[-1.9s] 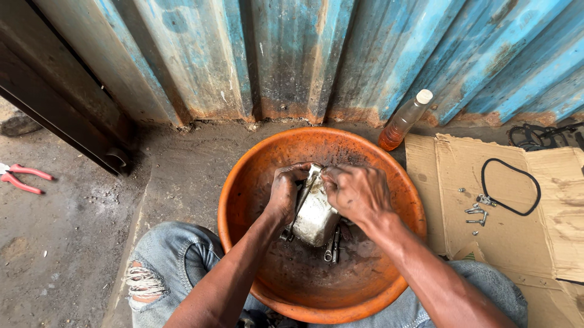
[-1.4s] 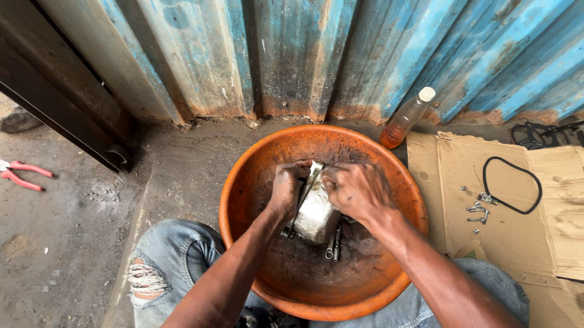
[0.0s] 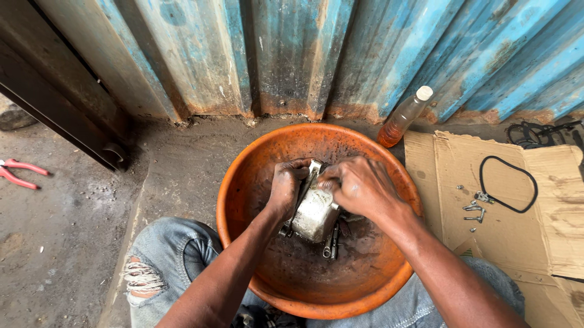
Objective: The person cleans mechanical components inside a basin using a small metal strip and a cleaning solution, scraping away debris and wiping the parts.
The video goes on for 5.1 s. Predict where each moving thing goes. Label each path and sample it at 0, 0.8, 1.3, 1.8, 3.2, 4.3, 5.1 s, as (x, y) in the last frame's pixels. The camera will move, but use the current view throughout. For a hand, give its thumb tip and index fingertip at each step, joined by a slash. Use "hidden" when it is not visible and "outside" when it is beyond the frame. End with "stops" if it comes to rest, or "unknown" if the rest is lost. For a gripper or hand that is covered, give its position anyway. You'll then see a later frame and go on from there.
left hand: (306, 170)/(314, 165) (304, 170)/(312, 163) (312, 174)/(305, 165) (313, 177)/(314, 170) (302, 172)/(310, 165) (309, 175)/(320, 168) (317, 176)/(320, 168)
right hand: (339, 181)/(326, 173) (349, 183)/(332, 177) (362, 159)/(366, 158) (349, 164)/(358, 160) (346, 184)/(341, 183) (330, 182)/(336, 168) (354, 161)/(357, 162)

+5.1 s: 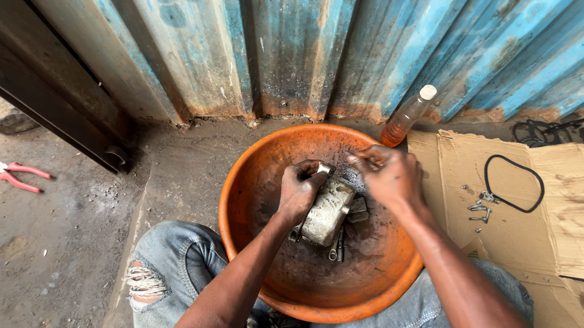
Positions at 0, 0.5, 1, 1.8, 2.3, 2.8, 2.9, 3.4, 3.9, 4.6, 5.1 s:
silver metal engine cover: (326, 210) (329, 214) (324, 211) (313, 212) (310, 216) (315, 218) (316, 219) (315, 217) (315, 216) (311, 228) (312, 223)
flat metal scraper strip: (360, 159) (352, 165) (352, 167) (335, 177) (315, 177) (305, 174) (304, 171) (306, 166) (314, 159) (289, 192) (291, 185)
left hand: (320, 178)/(322, 170) (334, 181)/(329, 176) (321, 169)/(320, 171) (292, 165)/(300, 176) (290, 167)/(298, 185) (295, 171)/(290, 175) (297, 177)/(289, 179) (294, 172)/(289, 176) (293, 176)/(286, 172) (306, 199)/(287, 174) (292, 183)/(285, 174)
right hand: (356, 163)/(360, 164) (352, 167)/(362, 164) (351, 166)/(359, 162) (336, 186)/(341, 176) (311, 183)/(316, 175) (298, 181)/(302, 175) (296, 174)/(302, 168) (303, 174)/(309, 168) (302, 176)/(306, 168) (295, 186)/(292, 184) (293, 187)/(294, 186)

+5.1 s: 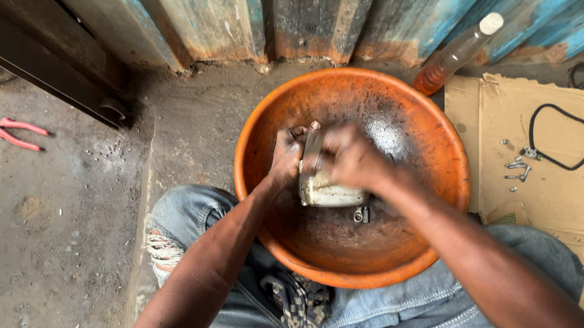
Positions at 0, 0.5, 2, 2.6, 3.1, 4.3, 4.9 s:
silver metal engine cover: (332, 186) (332, 186) (341, 183) (328, 154) (320, 158) (337, 146) (342, 146)
flat metal scraper strip: (312, 148) (315, 148) hidden (377, 170) stops
left hand: (308, 141)/(299, 130) (310, 134)/(304, 133) (351, 146)/(365, 125) (325, 125)/(296, 131) (309, 190)/(320, 121) (355, 155)/(324, 109) (358, 140)/(332, 111)
right hand: (314, 150)/(316, 148) (314, 141)/(316, 130) (402, 168)/(402, 169) (394, 185)/(392, 188) (376, 151)/(375, 156) (367, 141)/(378, 135) (373, 141)/(395, 134)

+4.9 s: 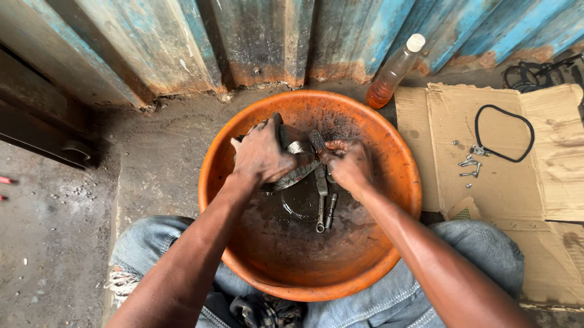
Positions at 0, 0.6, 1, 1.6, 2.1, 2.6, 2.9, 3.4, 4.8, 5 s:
silver metal engine cover: (290, 159) (295, 157) (297, 159) (297, 159) (291, 155) (296, 158) (293, 159) (293, 158) (299, 162) (302, 165)
small dark abrasive piece: (318, 144) (325, 142) (323, 145) (334, 136) (317, 144) (319, 147) (318, 149) (317, 154) (323, 149) (325, 150)
left hand: (303, 153)/(279, 128) (310, 158)/(286, 128) (301, 158)/(284, 127) (303, 164)/(287, 131) (297, 162)/(279, 133) (299, 167)/(283, 134) (298, 169)/(285, 130) (293, 176)/(287, 132) (308, 171)/(290, 140) (305, 168)/(294, 138)
right hand: (328, 153)/(347, 144) (327, 153)/(335, 152) (335, 159)/(338, 158) (339, 147)/(356, 148) (329, 153)/(346, 149) (322, 160)/(325, 153) (328, 165)/(330, 159) (323, 169)/(330, 164) (329, 165)/(336, 164) (330, 163)/(341, 155)

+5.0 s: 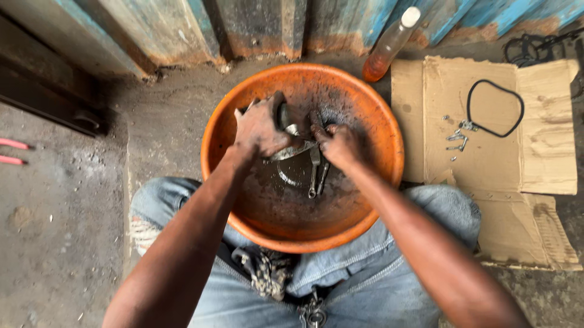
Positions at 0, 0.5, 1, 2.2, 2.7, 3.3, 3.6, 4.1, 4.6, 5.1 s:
small dark abrasive piece: (317, 121) (316, 118) (333, 109) (319, 109) (317, 108) (316, 109) (314, 107) (312, 114) stops
right hand: (321, 133)/(332, 126) (317, 129)/(326, 132) (328, 122)/(342, 116) (330, 131)/(332, 122) (317, 126)/(329, 118) (321, 128)/(324, 121) (318, 124)/(321, 121) (325, 127)/(323, 118) (329, 135)/(336, 119) (329, 133)/(338, 122)

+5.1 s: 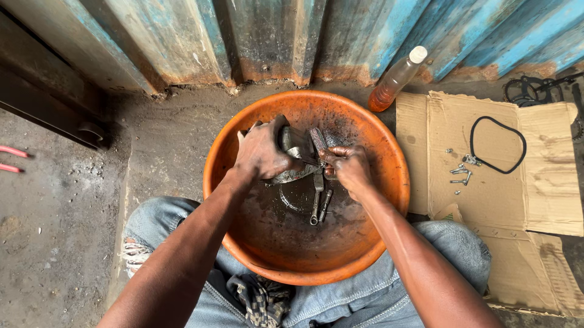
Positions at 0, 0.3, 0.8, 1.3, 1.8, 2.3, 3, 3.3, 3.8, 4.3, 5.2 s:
silver metal engine cover: (294, 156) (292, 154) (289, 153) (287, 152) (286, 151) (286, 153) (286, 152) (289, 153) (286, 154) (281, 152) (281, 157)
small dark abrasive piece: (318, 141) (320, 136) (318, 136) (315, 134) (314, 134) (309, 138) (302, 145) (308, 147) (307, 156) (310, 149) (308, 146)
left hand: (298, 166)/(287, 132) (290, 164)/(281, 135) (285, 162)/(276, 130) (283, 161)/(274, 129) (283, 162)/(274, 128) (284, 164)/(277, 127) (284, 166)/(278, 128) (285, 167)/(279, 127) (284, 166)/(276, 128) (282, 166)/(259, 112) (282, 171)/(264, 133)
right hand: (337, 162)/(346, 151) (330, 154)/(325, 157) (328, 150)/(321, 153) (326, 150)/(321, 148) (320, 147)/(317, 146) (321, 149)/(318, 150) (315, 157)/(316, 153) (321, 157)/(318, 150) (317, 158)/(316, 152) (322, 150)/(327, 150) (316, 146)/(320, 143)

